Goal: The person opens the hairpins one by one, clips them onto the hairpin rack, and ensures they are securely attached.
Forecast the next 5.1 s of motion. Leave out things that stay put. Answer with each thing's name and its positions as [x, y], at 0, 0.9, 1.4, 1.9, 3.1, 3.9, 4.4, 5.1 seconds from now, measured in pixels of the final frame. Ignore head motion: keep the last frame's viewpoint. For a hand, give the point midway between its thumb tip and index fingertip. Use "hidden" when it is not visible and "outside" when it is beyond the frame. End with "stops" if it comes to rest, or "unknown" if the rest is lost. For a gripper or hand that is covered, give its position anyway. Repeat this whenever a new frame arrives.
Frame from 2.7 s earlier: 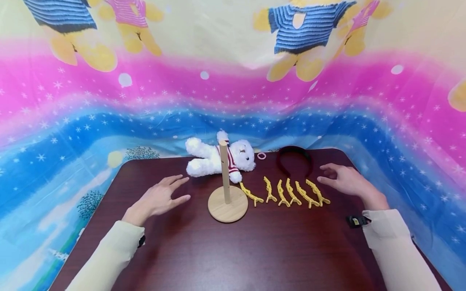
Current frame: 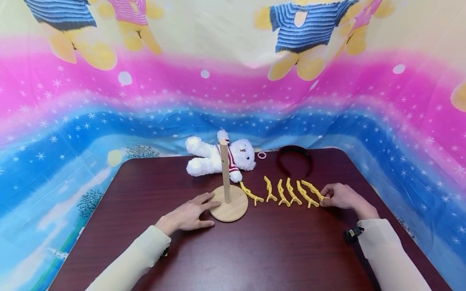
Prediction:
yellow hair clip: [314, 190] [315, 189] [314, 186] [308, 182] [277, 186] [252, 192] [244, 190] [236, 190]
right hand: [324, 202] [325, 198] [325, 193] [318, 189] [288, 194] [264, 201] [259, 200] [248, 199]

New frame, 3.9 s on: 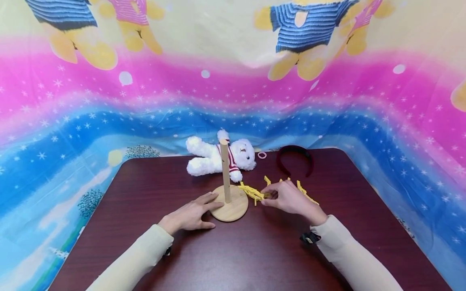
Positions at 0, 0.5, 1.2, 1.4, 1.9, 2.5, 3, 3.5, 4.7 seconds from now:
yellow hair clip: [252, 192] [245, 190] [236, 190] [233, 189] [231, 189] stops
right hand: [264, 200] [259, 200] [248, 199] [245, 197] [243, 197] [239, 196] [240, 197] [241, 196] [263, 190]

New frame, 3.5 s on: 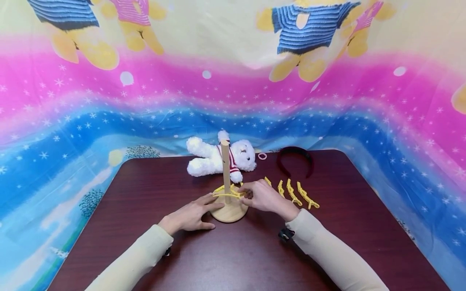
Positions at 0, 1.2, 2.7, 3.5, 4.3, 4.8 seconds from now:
right hand: [241, 197] [264, 191] [298, 190] [310, 198] [311, 206] [313, 205]

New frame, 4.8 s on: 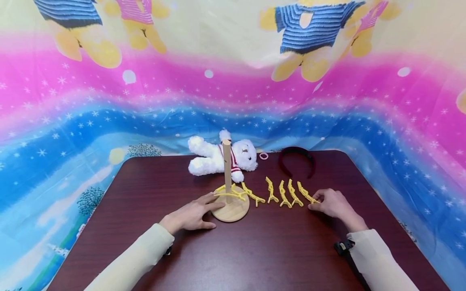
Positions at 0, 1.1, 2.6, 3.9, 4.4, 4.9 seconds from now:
yellow hair clip: [307, 195] [300, 186] [257, 186] [235, 189] stops
right hand: [314, 205] [308, 193] [270, 194] [249, 193] [245, 192] [244, 191]

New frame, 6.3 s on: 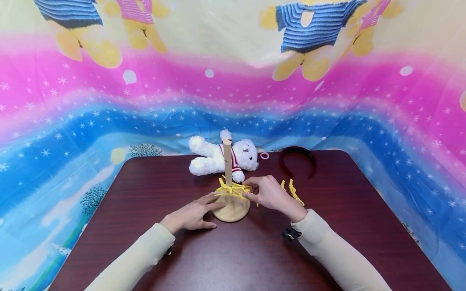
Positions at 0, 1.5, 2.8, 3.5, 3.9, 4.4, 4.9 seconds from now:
right hand: [245, 192] [245, 191] [249, 190] [269, 185] [279, 187] [292, 191] [298, 196]

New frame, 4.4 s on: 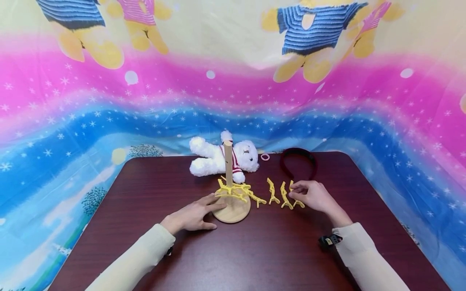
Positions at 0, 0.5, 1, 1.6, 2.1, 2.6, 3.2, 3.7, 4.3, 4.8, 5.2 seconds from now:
yellow hair clip: [293, 193] [293, 193] [294, 193] [294, 193] [295, 192] [296, 192] [298, 186] [291, 183] [279, 180] [265, 182] [255, 185]
right hand: [293, 192] [298, 197] [298, 200] [300, 203] [302, 205] [305, 203] [307, 192] [300, 188] [289, 187] [277, 189] [269, 191]

